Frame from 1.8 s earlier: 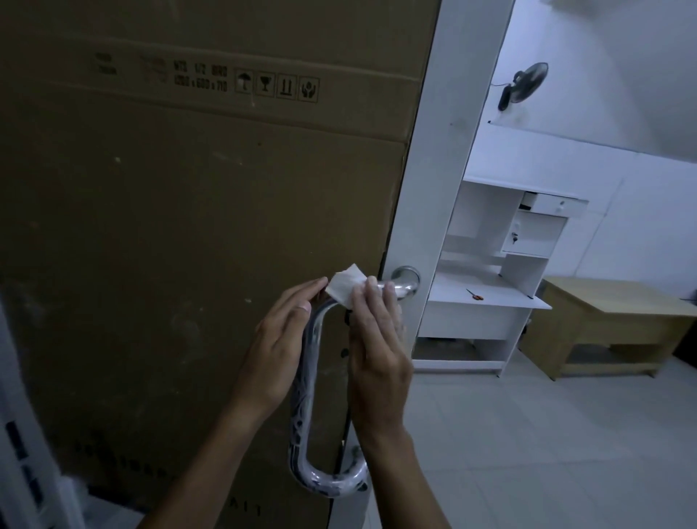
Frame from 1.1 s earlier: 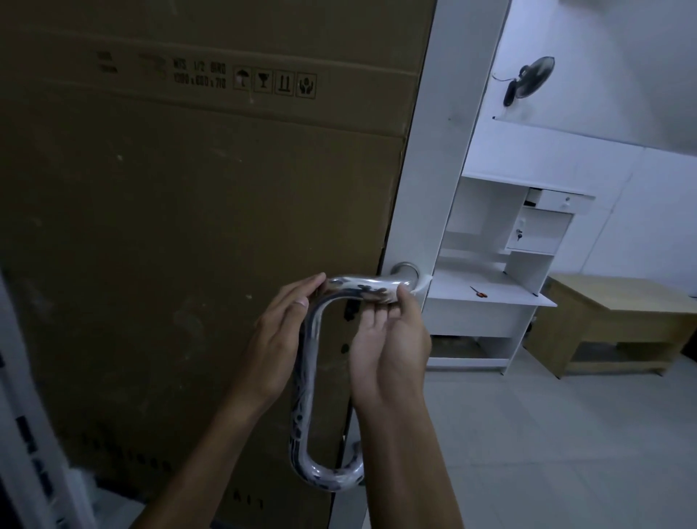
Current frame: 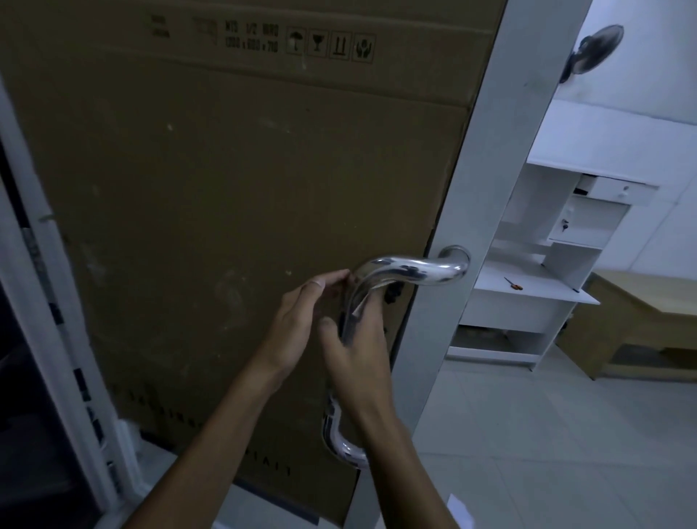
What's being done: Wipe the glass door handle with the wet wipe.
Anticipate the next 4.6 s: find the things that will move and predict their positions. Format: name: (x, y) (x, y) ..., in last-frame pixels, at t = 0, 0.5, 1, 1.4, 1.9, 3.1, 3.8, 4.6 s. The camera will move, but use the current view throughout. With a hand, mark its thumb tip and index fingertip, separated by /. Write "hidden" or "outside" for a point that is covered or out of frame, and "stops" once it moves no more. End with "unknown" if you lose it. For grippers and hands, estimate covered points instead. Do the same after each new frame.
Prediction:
white wet wipe: (358, 309) (366, 305) (356, 331) (346, 325) (354, 301) hidden (377, 285) (432, 260)
left hand: (317, 278)/(348, 270) (318, 279)/(351, 270) (307, 318)/(325, 299) (356, 369)/(363, 323) (376, 331)/(341, 286) (400, 291)/(399, 240) (356, 267)/(378, 260) (456, 307)/(464, 261)
right hand: (321, 318)/(346, 267) (324, 348)/(348, 294) (320, 381)/(351, 325) (331, 369)/(348, 323) (384, 362)/(372, 331) (429, 188)/(408, 170) (544, 208)/(519, 191) (546, 220)/(518, 207)

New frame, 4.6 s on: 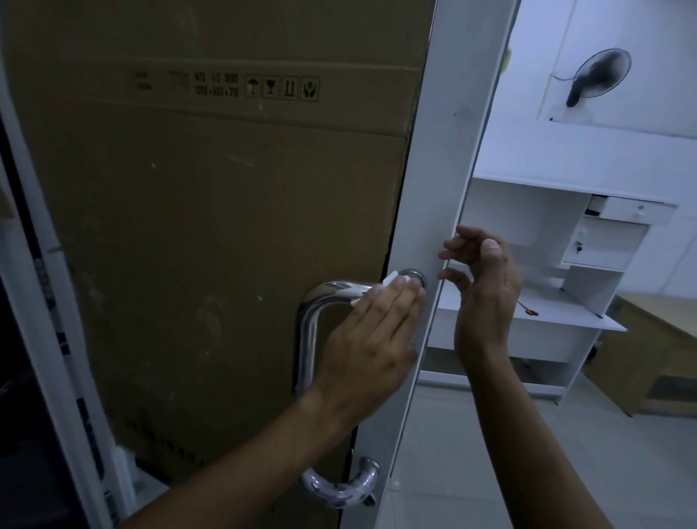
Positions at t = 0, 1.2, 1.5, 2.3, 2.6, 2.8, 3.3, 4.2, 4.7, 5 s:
white wet wipe: (381, 285) hidden hidden (297, 305) (305, 303) (307, 306) (345, 269) (387, 283) (353, 301) (332, 313)
left hand: (406, 332)/(414, 286) (396, 284)/(394, 285) (346, 273)/(366, 289) (338, 352)/(305, 307) (332, 354)/(317, 311) (332, 359)/(319, 310) (367, 327)/(356, 269) (403, 312)/(415, 269) (356, 274)/(367, 284) (320, 268)/(345, 291)
right hand: (486, 243)/(459, 231) (470, 244)/(435, 233) (448, 239)/(409, 230) (421, 214)/(382, 208) (440, 220)/(396, 212) (447, 223)/(402, 217) (467, 232)/(420, 222) (500, 247)/(449, 238) (455, 248)/(408, 241) (427, 233)/(383, 228)

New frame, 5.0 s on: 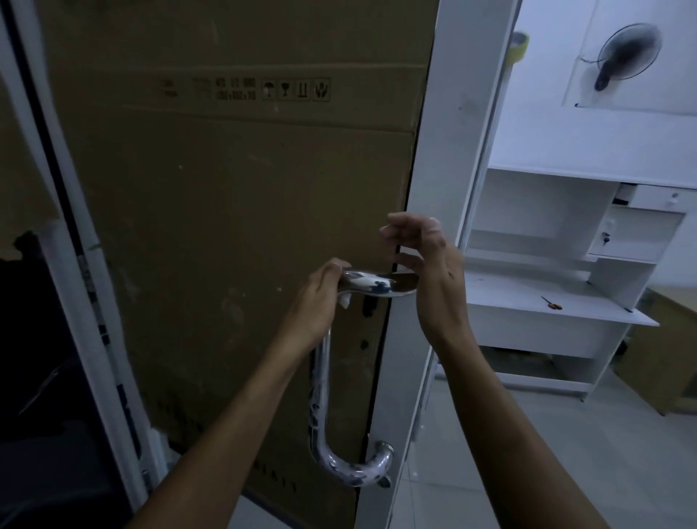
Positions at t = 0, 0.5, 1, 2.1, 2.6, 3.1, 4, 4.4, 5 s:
white wet wipe: (344, 300) (333, 333) (313, 319) (321, 333) (326, 308) (317, 333) (321, 335) (312, 335) (319, 324)
left hand: (333, 258)/(357, 280) (323, 338)/(325, 313) (348, 363)/(321, 322) (302, 347)/(311, 300) (266, 325)/(278, 288) (271, 327)/(294, 312) (264, 342)/(306, 348) (255, 339)/(286, 341) (319, 362)/(310, 317)
right hand: (432, 222)/(390, 219) (379, 231)/(357, 228) (351, 201)/(344, 194) (327, 371)/(337, 332) (289, 325)/(335, 295) (286, 355)/(314, 323) (286, 363)/(332, 323) (298, 384)/(310, 338) (329, 381)/(327, 335)

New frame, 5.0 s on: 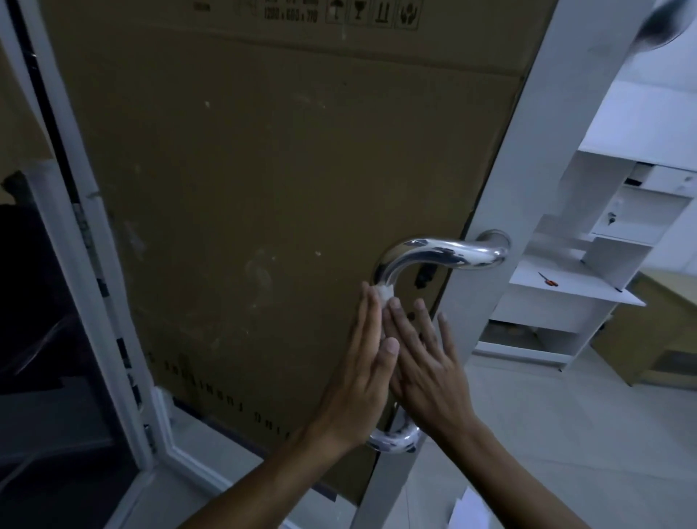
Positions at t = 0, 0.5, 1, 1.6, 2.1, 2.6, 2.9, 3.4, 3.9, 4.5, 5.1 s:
white wet wipe: (382, 294) (393, 292) (378, 352) (381, 319) (387, 316) (367, 345) (390, 306) (374, 350) (384, 320) (371, 342) (391, 293)
left hand: (397, 337)/(377, 287) (372, 266)/(400, 270) (350, 332)/(388, 350) (380, 332)/(366, 290) (373, 318)/(388, 308) (398, 375)/(358, 335) (361, 288)/(397, 304) (394, 383)/(362, 339) (378, 339)/(363, 311) (327, 356)/(359, 336) (297, 332)/(343, 328)
right hand: (383, 354)/(387, 307) (420, 355)/(417, 312) (396, 386)/(384, 357) (423, 363)/(405, 338) (423, 356)/(400, 332) (432, 358)/(408, 335) (436, 350)/(406, 328) (414, 357)/(380, 332) (429, 363)/(399, 337) (355, 377)/(387, 339) (388, 305)/(383, 281)

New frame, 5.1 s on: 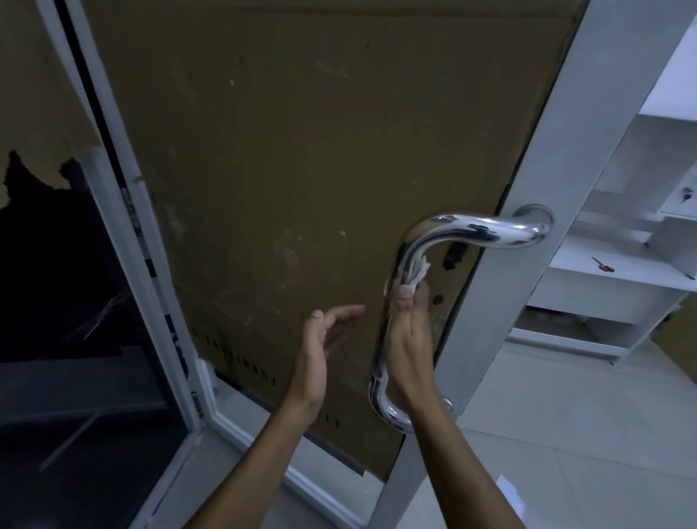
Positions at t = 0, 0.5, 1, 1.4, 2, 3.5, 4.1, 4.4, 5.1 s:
white wet wipe: (415, 274) (401, 302) (401, 254) (401, 264) (394, 286) (391, 331) (389, 347) (386, 359) (393, 368)
left hand: (317, 311)/(365, 308) (343, 324)/(380, 324) (342, 321)/(379, 327) (339, 317)/(381, 328) (332, 311)/(360, 307) (390, 334)/(384, 316) (394, 354)/(382, 331) (388, 369)/(377, 344) (390, 386)/(376, 344)
right hand: (410, 286)/(407, 261) (398, 302)/(389, 288) (402, 248)/(399, 234) (363, 270)/(432, 240) (360, 316)/(413, 273) (444, 356)/(434, 321) (425, 362)/(417, 335) (426, 370)/(397, 349) (431, 366)/(396, 355)

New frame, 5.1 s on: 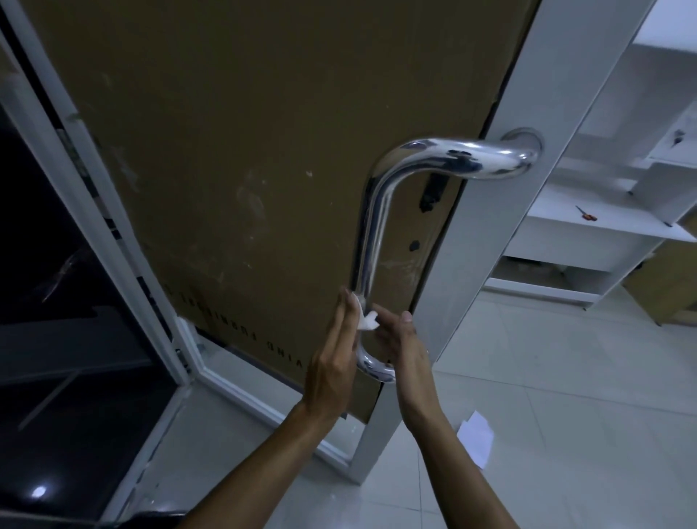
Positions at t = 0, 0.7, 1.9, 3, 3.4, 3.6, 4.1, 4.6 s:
white wet wipe: (366, 319) (342, 319) (352, 299) (355, 287) (366, 220) (367, 229) (377, 197) (374, 209)
left hand: (364, 337)/(347, 294) (334, 318)/(348, 294) (338, 284)/(337, 273) (299, 264)/(341, 276) (299, 243)/(353, 264) (294, 243)/(353, 263) (291, 239)/(350, 257) (293, 237)/(351, 260)
right hand: (404, 315)/(369, 306) (346, 339)/(350, 317) (330, 321)/(377, 286) (314, 305)/(376, 282) (331, 247)/(388, 213) (326, 266)/(375, 227) (334, 257)/(363, 205) (327, 266)/(369, 218)

